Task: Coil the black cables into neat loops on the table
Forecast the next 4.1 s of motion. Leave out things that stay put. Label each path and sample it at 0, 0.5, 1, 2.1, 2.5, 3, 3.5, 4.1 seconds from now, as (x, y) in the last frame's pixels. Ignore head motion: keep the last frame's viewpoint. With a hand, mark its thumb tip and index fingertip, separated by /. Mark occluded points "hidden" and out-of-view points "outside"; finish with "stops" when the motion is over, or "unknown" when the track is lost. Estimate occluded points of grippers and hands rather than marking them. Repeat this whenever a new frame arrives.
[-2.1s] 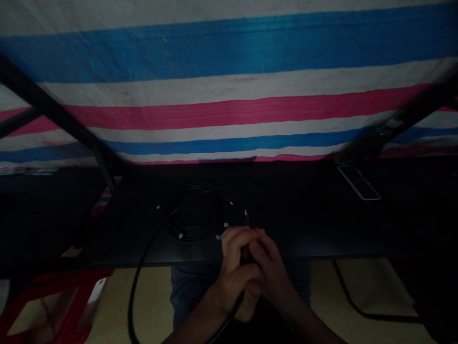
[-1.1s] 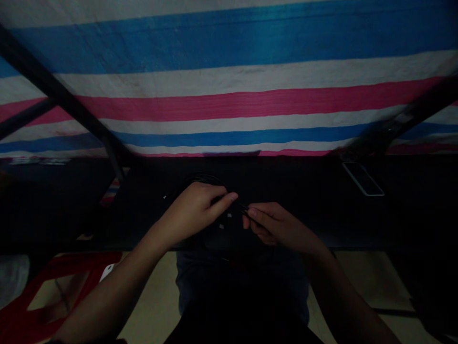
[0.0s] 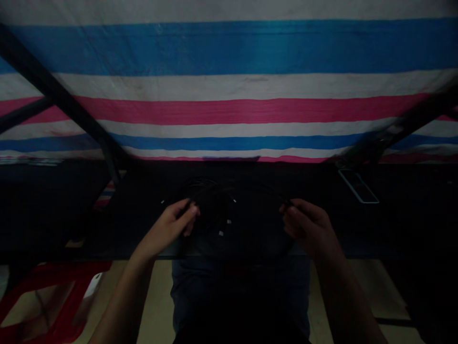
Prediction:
thick black cable: (240, 218) (245, 216) (227, 209) (273, 206) (280, 202) (275, 198) (278, 195) (272, 190)
right hand: (289, 209)/(282, 213) (262, 237)/(265, 237) (311, 195)/(304, 206) (303, 212)/(298, 213) (305, 215)/(311, 210) (277, 221)/(273, 216) (280, 224)/(273, 219) (279, 215)/(281, 204)

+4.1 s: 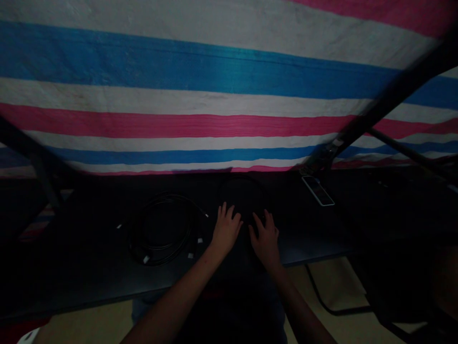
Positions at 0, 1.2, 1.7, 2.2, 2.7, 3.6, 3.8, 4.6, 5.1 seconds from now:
left hand: (240, 222)/(240, 219) (230, 203)/(230, 199) (235, 225)/(236, 217) (231, 222)/(237, 216) (233, 224)/(239, 212) (228, 220)/(230, 216) (227, 221)/(231, 218) (236, 224)/(237, 212) (242, 231)/(238, 225)
right hand: (250, 227)/(252, 215) (270, 199)/(265, 196) (257, 229)/(252, 226) (271, 235)/(266, 232) (247, 219)/(241, 213) (234, 215)/(233, 215) (233, 214)/(233, 215) (243, 223)/(239, 219) (268, 224)/(268, 219)

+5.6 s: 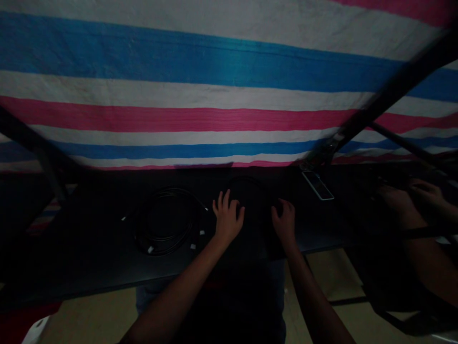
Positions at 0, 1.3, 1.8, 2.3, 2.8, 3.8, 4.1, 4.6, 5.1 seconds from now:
thin black cable: (165, 214) (165, 214) (169, 213) (157, 217) (148, 253) (176, 271) (154, 309) (154, 306) (163, 315)
left hand: (241, 208)/(239, 204) (141, 217)/(133, 212) (149, 207)/(148, 205) (154, 206)/(150, 210) (175, 233)/(178, 230) (149, 211)/(141, 244) (137, 224)/(128, 251) (137, 246)/(116, 271) (174, 263)/(173, 261)

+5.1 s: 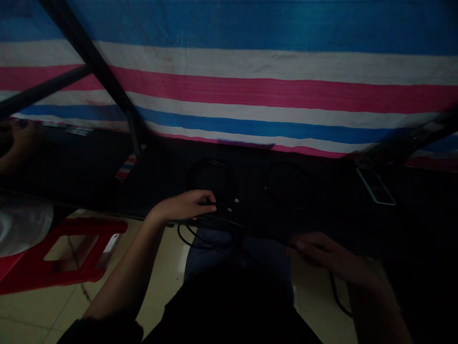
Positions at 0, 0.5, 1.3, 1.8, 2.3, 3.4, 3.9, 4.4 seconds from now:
thin black cable: (218, 232) (227, 240) (218, 229) (220, 227) (228, 226) hidden hidden hidden
left hand: (218, 210)/(215, 209) (230, 223)/(224, 231) (232, 202)/(220, 209) (233, 198)/(223, 205) (239, 202)/(230, 209) (244, 265)/(244, 262) (229, 276)/(235, 273) (251, 262)/(252, 261)

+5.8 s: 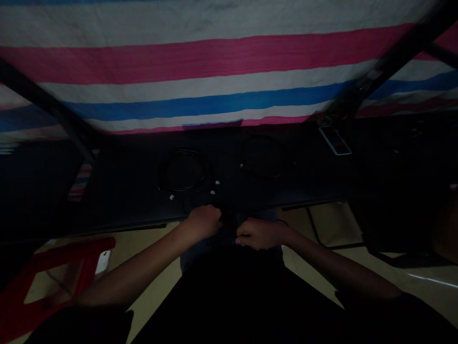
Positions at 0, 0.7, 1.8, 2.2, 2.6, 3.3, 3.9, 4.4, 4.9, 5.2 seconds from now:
thin black cable: (228, 222) (249, 236) (238, 200) (239, 174) (239, 159) (232, 153) (231, 156) (242, 161) (230, 174) (226, 182)
left hand: (219, 224)/(215, 226) (224, 224)/(221, 232) (219, 198)/(223, 208) (221, 168)/(218, 179) (217, 154)/(214, 166) (214, 152)/(213, 163) (218, 159)/(209, 168) (206, 165)/(193, 176) (211, 176)/(200, 184) (215, 178)/(208, 188)
right hand: (239, 242)/(247, 248) (292, 266)/(308, 277) (253, 193)/(275, 199) (256, 167)/(271, 174) (259, 145)/(263, 163) (248, 146)/(265, 156) (245, 155)/(253, 164) (286, 157)/(298, 166) (248, 169)/(259, 178) (239, 177)/(248, 184)

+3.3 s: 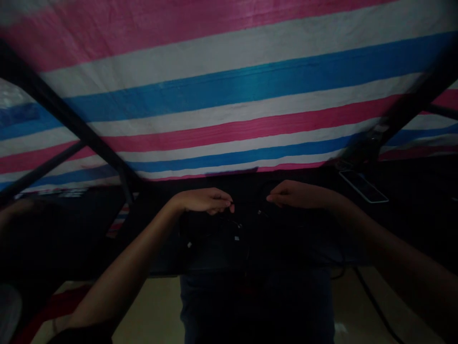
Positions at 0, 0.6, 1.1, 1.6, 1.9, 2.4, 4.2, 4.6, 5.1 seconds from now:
thin black cable: (249, 205) (248, 209) (258, 215) (247, 225) (243, 234) (246, 235) (261, 222) (255, 225) (264, 224)
left hand: (232, 205)/(231, 214) (235, 212)/(227, 220) (225, 218)/(212, 227) (229, 226)/(218, 234) (232, 230)/(226, 239) (223, 243)/(216, 252) (197, 226)/(184, 245) (196, 222)/(189, 230) (204, 233)/(199, 243)
right hand: (264, 200)/(281, 209) (261, 210)/(270, 218) (304, 214)/(319, 222) (265, 222)/(278, 232) (257, 229)/(267, 238) (266, 231)/(281, 240) unknown

